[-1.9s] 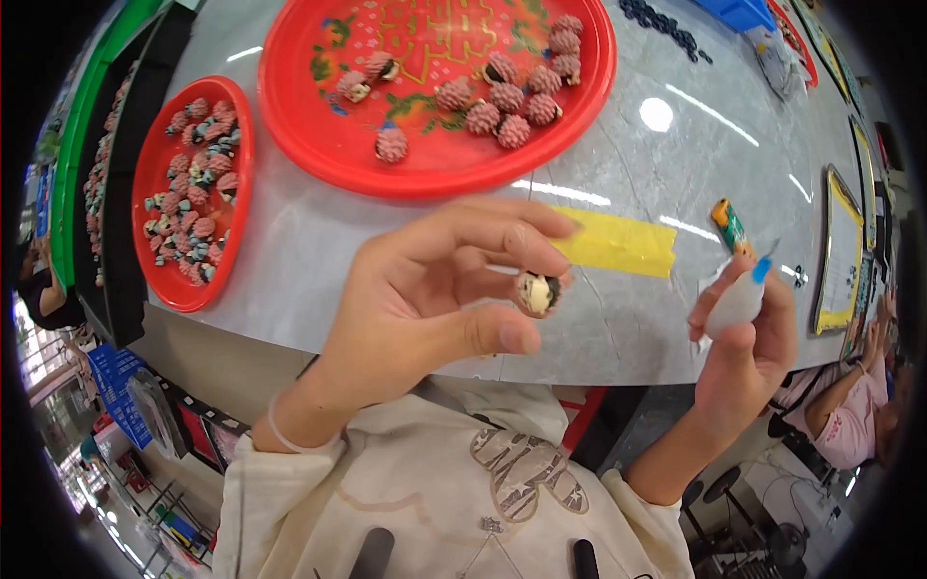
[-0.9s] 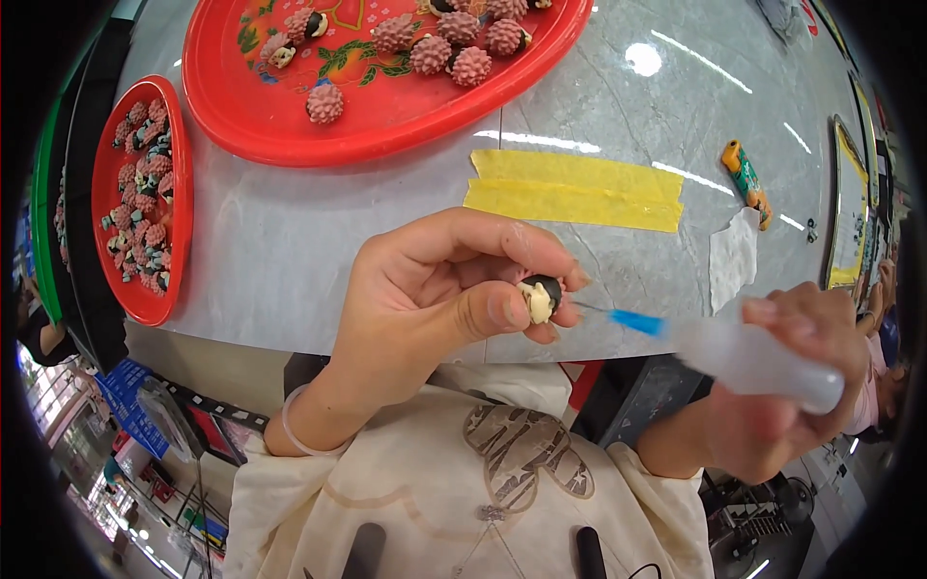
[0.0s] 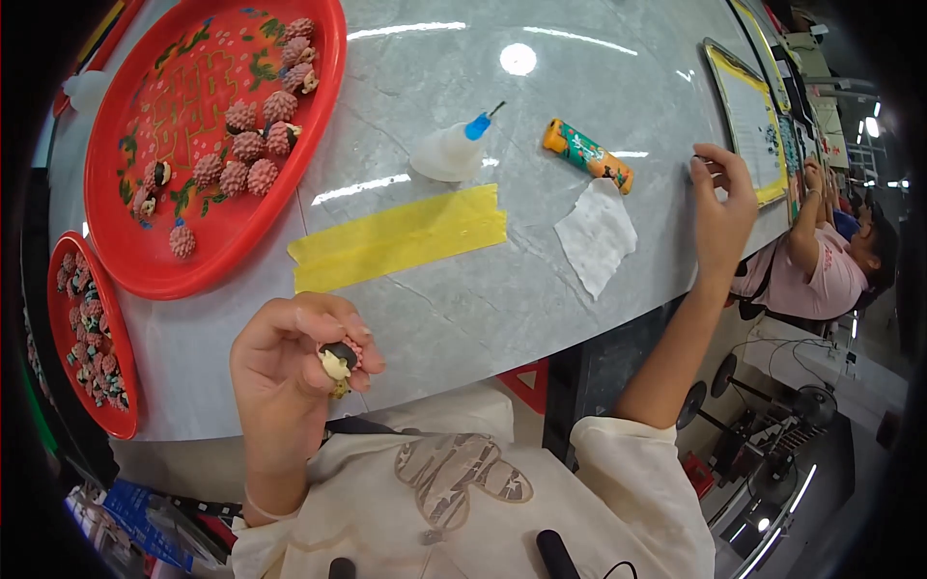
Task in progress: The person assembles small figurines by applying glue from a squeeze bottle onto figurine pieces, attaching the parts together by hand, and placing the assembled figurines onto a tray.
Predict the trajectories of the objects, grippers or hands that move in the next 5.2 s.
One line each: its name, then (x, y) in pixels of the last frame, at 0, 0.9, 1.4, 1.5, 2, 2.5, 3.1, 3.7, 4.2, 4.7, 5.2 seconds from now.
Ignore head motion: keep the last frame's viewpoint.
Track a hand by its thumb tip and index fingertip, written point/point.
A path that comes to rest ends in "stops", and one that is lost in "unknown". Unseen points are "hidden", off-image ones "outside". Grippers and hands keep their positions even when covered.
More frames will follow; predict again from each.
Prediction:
glue squeeze bottle with blue nozzle: (448, 153) (448, 153) (448, 153) (448, 153) (448, 153) (448, 153) (555, 284) (491, 312) (456, 402) (588, 210) (421, 170)
pink figurine head: (339, 359) (346, 365) (363, 370) (375, 368) (334, 376) hidden hidden hidden hidden hidden hidden
pink figurine head: (156, 174) (156, 174) (156, 174) (156, 174) (156, 174) (159, 193) (319, 378) (341, 365) (354, 372) (359, 373) (342, 381)
small blue-grey figurine body: (695, 170) (383, 364) (375, 369) (379, 367) (353, 385) hidden hidden hidden hidden hidden hidden
left hand: (315, 373)/(332, 325) (326, 384)/(342, 321) (365, 392)/(350, 346) (374, 388)/(358, 353) (371, 436)/(356, 331) (154, 204)/(159, 165) (285, 407)/(299, 338) (330, 402)/(337, 325) (349, 411)/(341, 344) (352, 412)/(348, 346) (329, 401)/(328, 356)
right hand: (698, 167)/(704, 150) (397, 401)/(414, 351) (380, 398)/(400, 354) (378, 394)/(402, 348) (392, 400)/(388, 373) (563, 175)/(570, 133) (598, 314)/(589, 206) (596, 361)/(553, 229) (527, 497)/(527, 351) (637, 246)/(645, 178) (696, 186)/(702, 160)

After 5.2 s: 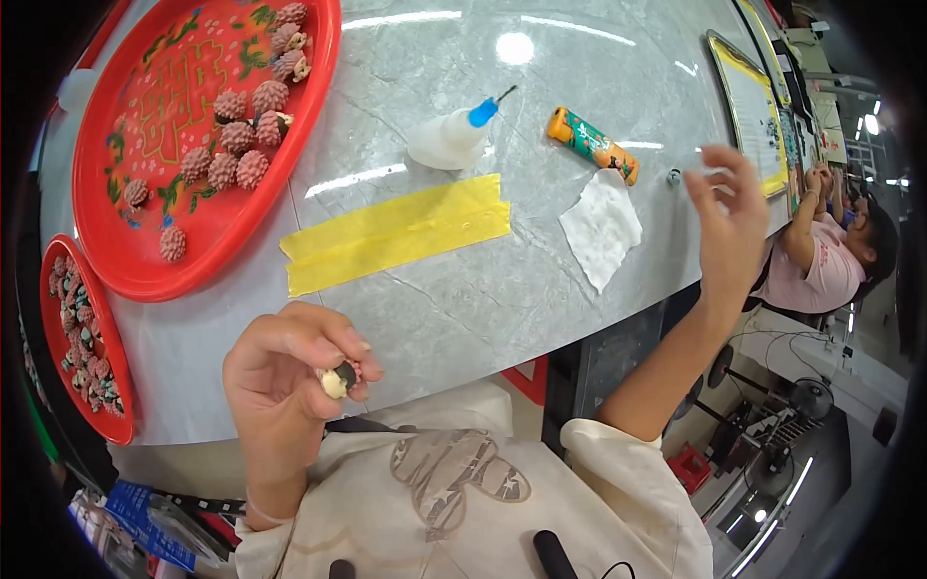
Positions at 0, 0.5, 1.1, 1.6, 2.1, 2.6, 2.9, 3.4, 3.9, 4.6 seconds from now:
pink figurine head: (339, 378) (338, 368) (343, 368) (363, 348) hidden hidden hidden hidden hidden hidden
small blue-grey figurine body: (674, 177) (534, 294) (379, 371) (386, 350) hidden hidden hidden hidden hidden hidden
bunch of blue-grey figurine bodies: hidden hidden hidden hidden hidden (762, 124) (763, 131) (763, 143) (764, 157) (764, 137)
left hand: (327, 398)/(324, 353) (317, 384)/(335, 323) (324, 385)/(337, 337) (369, 385)/(353, 327) (84, 405)/(62, 371) (279, 382)/(276, 357) (301, 379)/(295, 371) (289, 379)/(281, 370) (299, 373)/(288, 375) (301, 369)/(292, 374)
right hand: (694, 176)/(700, 150) (566, 304)/(555, 269) (399, 372)/(394, 372) (393, 364)/(386, 347) (751, 217)/(741, 193) (771, 133)/(778, 146) (767, 113)/(774, 118) (769, 122)/(771, 126) (775, 153)/(773, 149) (762, 123)/(767, 134)

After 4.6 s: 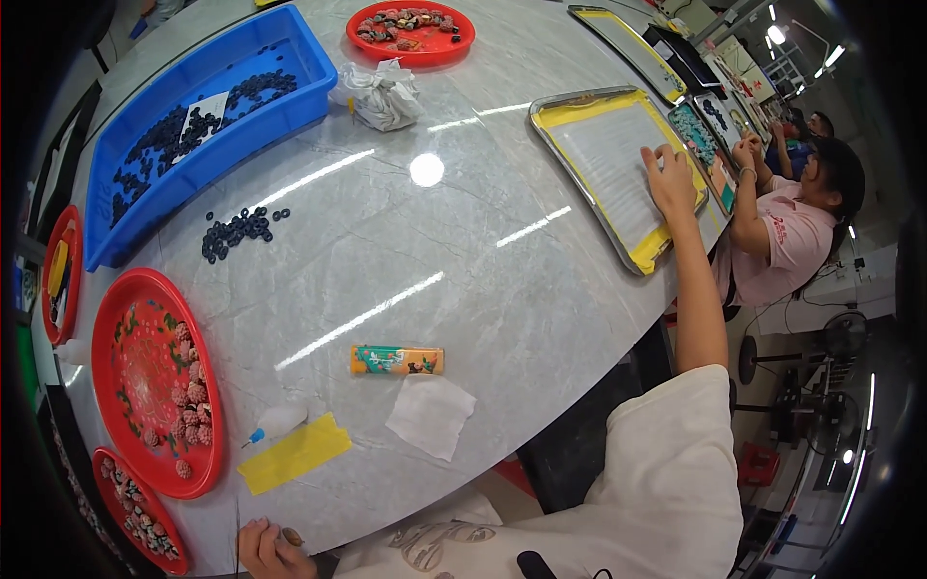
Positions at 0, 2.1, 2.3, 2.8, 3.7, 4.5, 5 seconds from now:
bunch of blue-grey figurine bodies: (660, 164) (657, 248) (651, 253) (638, 245) hidden (550, 266) (552, 269)
right hand: (650, 152)/(663, 158) (645, 241)/(653, 241) (666, 228)/(669, 229) (628, 250)/(640, 229) (623, 251)/(635, 259) (531, 256)/(550, 259) (650, 249)/(653, 240)

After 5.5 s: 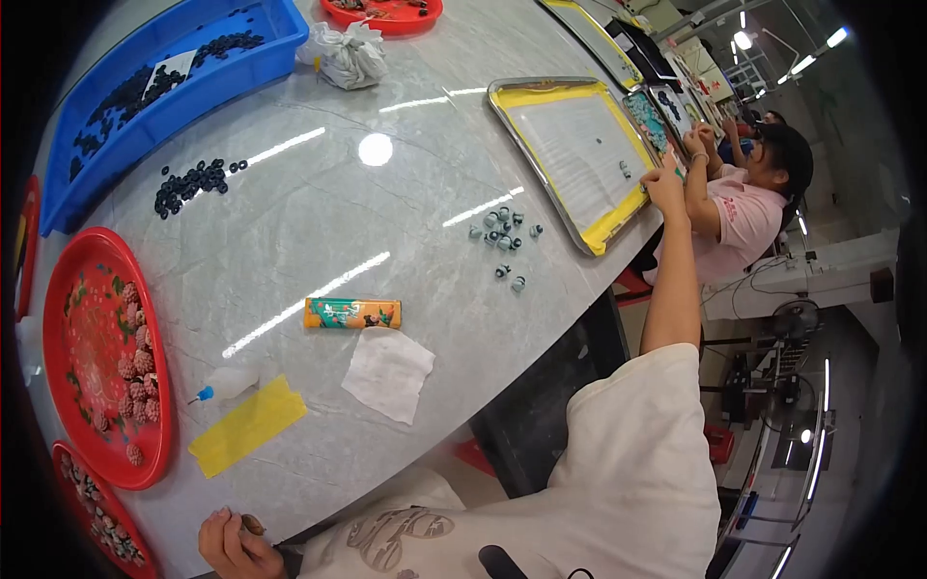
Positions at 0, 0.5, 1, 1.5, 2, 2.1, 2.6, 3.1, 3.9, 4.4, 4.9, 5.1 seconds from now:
bunch of blue-grey figurine bodies: (501, 232) (501, 232) (501, 232) (501, 232) (501, 232) (501, 232) (501, 232) (501, 232) (439, 239) (434, 255) stops
few blue-grey figurine bodies: (624, 169) (624, 169) (624, 169) (601, 150) (568, 207) (524, 230) hidden hidden hidden hidden hidden hidden
left hand: (241, 535)/(233, 520) (242, 530)/(234, 520) (240, 536)/(232, 522) (238, 535)/(232, 520) (239, 533)/(234, 519) (238, 533)/(232, 520) (242, 535)/(237, 521) (243, 537)/(236, 522) (240, 536)/(237, 526) (137, 404)/(123, 374) (144, 390)/(135, 365) (136, 390)/(127, 367)
right hand: (651, 175)/(653, 171) (635, 175)/(637, 168) (619, 160)/(620, 156) (604, 149)/(605, 144) (580, 187)/(575, 179) (542, 218)/(536, 206) (578, 110)/(574, 101) (551, 199)/(546, 189) (424, 247)/(418, 209) (486, 285)/(474, 249) (313, 349)/(293, 313) (250, 394)/(230, 353)

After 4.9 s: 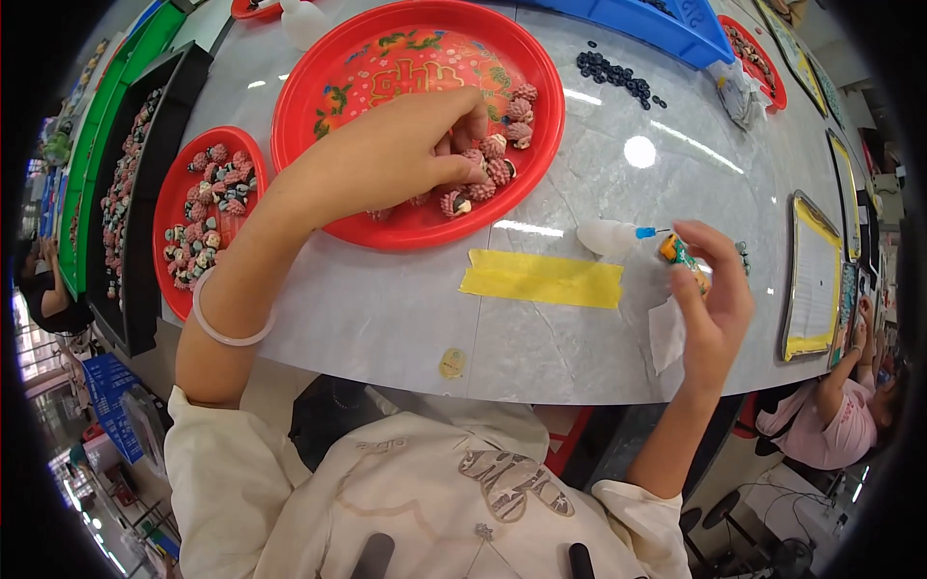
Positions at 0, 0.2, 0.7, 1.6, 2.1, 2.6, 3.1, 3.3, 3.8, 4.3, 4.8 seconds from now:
glue squeeze bottle with blue nozzle: (607, 237) (604, 236) (678, 345) (615, 377) (651, 243) (612, 228) stops
pink figurine head: hidden (466, 157) (489, 330) (495, 344) (499, 341) (498, 343) (495, 345) (496, 345) (491, 341) (482, 340) (480, 337)
small blue-grey figurine piece: hidden hidden hidden hidden hidden hidden (752, 264) (717, 244) (710, 237) stops
left hand: (472, 168)/(473, 142) (464, 160)/(467, 136) (478, 346)/(494, 309) (480, 347)/(505, 320) (486, 339)/(506, 318) (486, 344)/(496, 324) (486, 348)/(491, 323) (485, 346)/(487, 322) (488, 337)/(479, 318) (485, 331)/(466, 319) (481, 328)/(465, 315)
right hand: (684, 270)/(687, 237) (608, 259)/(611, 217) (676, 391)/(698, 314) (605, 448)/(634, 360) (648, 257)/(691, 227) (732, 272)/(736, 256) (755, 274)/(757, 253) (726, 252)/(732, 233) (833, 295)/(836, 289) (805, 294)/(806, 282) (739, 316)/(739, 308)

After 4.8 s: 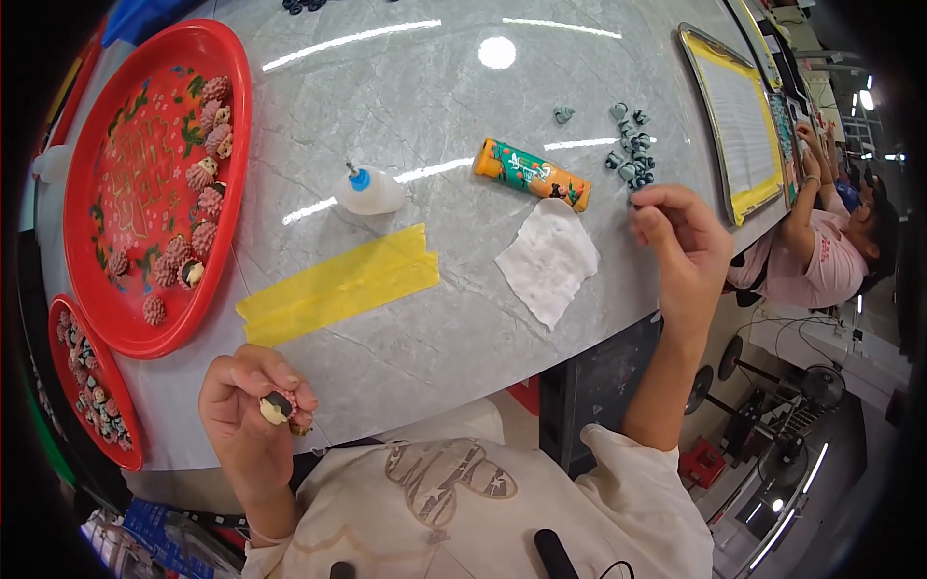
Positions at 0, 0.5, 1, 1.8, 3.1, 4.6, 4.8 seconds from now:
right hand: (652, 206)/(648, 195) (619, 132)/(617, 116) (591, 119)/(589, 103) (584, 122)/(588, 106) (614, 156)/(617, 122) (589, 124)/(591, 115) (584, 124)/(586, 106)

